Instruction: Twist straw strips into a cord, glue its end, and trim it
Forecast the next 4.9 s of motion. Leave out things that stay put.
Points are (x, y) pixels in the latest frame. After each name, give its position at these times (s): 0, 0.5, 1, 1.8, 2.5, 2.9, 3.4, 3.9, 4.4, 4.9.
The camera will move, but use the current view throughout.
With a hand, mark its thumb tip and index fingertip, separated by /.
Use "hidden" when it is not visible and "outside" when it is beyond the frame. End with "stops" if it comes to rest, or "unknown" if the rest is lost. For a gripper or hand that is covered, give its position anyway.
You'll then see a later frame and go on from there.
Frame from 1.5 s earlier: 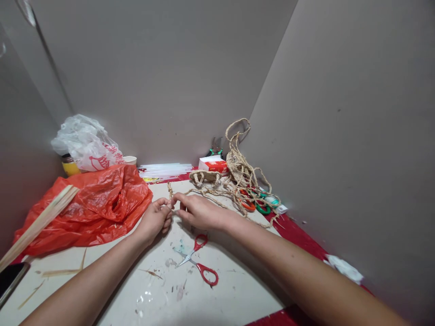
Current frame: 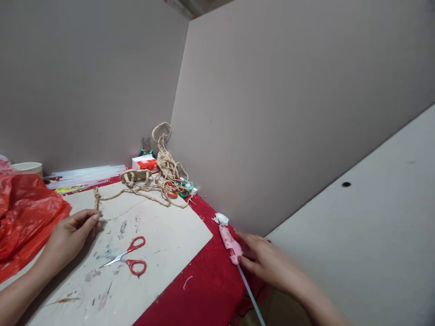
twisted straw cord: (97, 198) (98, 199) (96, 200) (94, 200) (95, 200) (95, 199) (95, 201) (89, 205) stops
pink hot glue gun: (231, 244) (238, 241) (241, 220) (181, 206) (198, 206) (209, 210) (206, 223) stops
crumpled white tissue: (221, 219) (221, 219) (206, 203) (154, 203) (167, 200) (191, 197) (200, 205) stops
left hand: (102, 217)/(101, 219) (103, 218)/(100, 218) (102, 219)/(101, 220) (100, 221)/(102, 225) (101, 220)/(102, 225) (103, 220)/(102, 226) (101, 221)/(101, 226) (101, 223)/(99, 232) stops
right hand: (243, 254)/(232, 236) (247, 252)/(234, 237) (240, 227)/(231, 217) (180, 219)/(178, 209) (197, 220)/(193, 212) (214, 223)/(208, 209) (223, 234)/(207, 219) (108, 223)/(100, 222) (110, 224)/(112, 229) (121, 223)/(124, 228)

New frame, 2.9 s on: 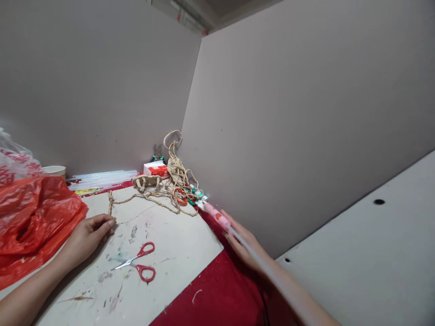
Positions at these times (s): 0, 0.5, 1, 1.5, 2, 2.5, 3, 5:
twisted straw cord: (111, 201) (111, 203) (106, 206) (106, 207) (106, 207) (107, 206) (108, 204) (101, 208)
pink hot glue gun: (221, 220) (220, 235) stops
crumpled white tissue: (202, 205) (213, 213) stops
right hand: (226, 234)/(219, 218) (235, 246)/(218, 229) (122, 225)/(115, 223) (123, 226)/(124, 231) (133, 226)/(136, 231) (150, 271)/(147, 265) (226, 240)/(222, 238) (101, 190)/(107, 190)

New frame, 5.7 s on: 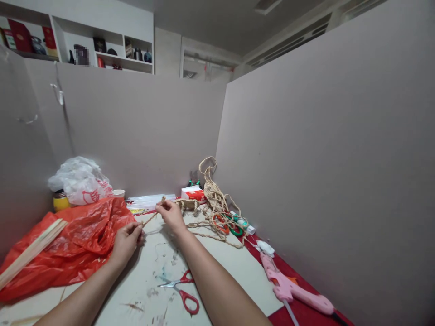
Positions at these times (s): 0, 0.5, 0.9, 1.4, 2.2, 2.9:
twisted straw cord: (152, 216) (156, 220) (162, 228) (162, 229) (164, 229) (166, 228)
small woven straw sandal: (188, 206) (188, 206) (181, 207) (198, 188) (174, 199) (183, 193)
right hand: (155, 205)/(157, 206) (166, 219)/(165, 216) (185, 205)/(184, 197) (199, 197)/(199, 200) (178, 204)/(178, 199) (188, 199)/(192, 196)

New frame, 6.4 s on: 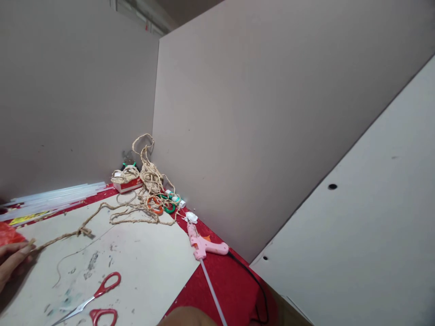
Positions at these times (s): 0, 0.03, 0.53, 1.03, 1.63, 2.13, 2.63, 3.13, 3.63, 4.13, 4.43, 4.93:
twisted straw cord: hidden hidden hidden (76, 237) (75, 237) (72, 241) (70, 241) (72, 240) (73, 240) (72, 239) (74, 240) (69, 244)
small woven straw sandal: (126, 175) (126, 175) (126, 175) (123, 180) (131, 163) (95, 164) (82, 169) (85, 169) (92, 167) (86, 183) (80, 183) (94, 179)

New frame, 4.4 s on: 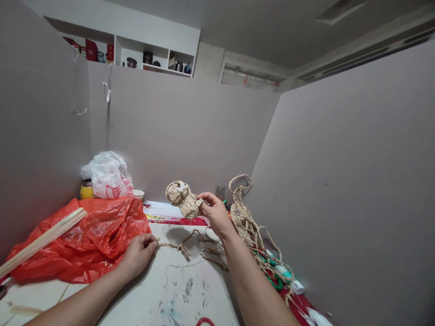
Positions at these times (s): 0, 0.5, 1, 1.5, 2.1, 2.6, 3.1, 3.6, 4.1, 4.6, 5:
small woven straw sandal: (184, 199) (191, 198) (195, 196) (197, 196) (216, 204) (216, 209) stops
right hand: (196, 201)/(200, 199) (201, 205)/(203, 202) (207, 206)/(207, 202) (209, 206)/(207, 204) (225, 207)/(226, 207) (228, 209)/(231, 208) (226, 214)/(231, 209) (227, 218)/(228, 211) (226, 217)/(228, 207) (219, 187)/(219, 179) (294, 243)/(280, 232)

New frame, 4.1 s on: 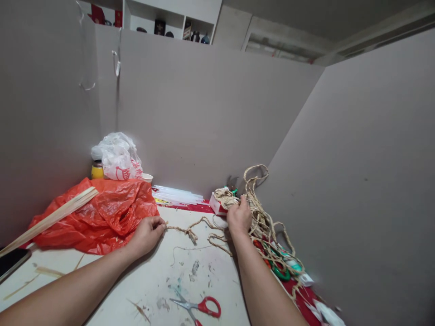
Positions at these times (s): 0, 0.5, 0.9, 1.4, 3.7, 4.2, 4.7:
twisted straw cord: (187, 232) (190, 229) (191, 228) (190, 227) (194, 246) (186, 253) (207, 248)
pink hot glue gun: hidden outside outside outside hidden (210, 303) outside
crumpled white tissue: (329, 314) (329, 314) (329, 314) (329, 314) (171, 268) (185, 284) outside
left hand: (167, 225)/(165, 232) (170, 224)/(167, 229) (170, 224)/(167, 226) (169, 225)/(165, 223) (180, 234)/(174, 239) (185, 245)/(179, 251) (195, 255)/(190, 262)
right hand: (237, 206)/(239, 196) (233, 175)/(234, 166) (325, 239)/(306, 225) outside unknown

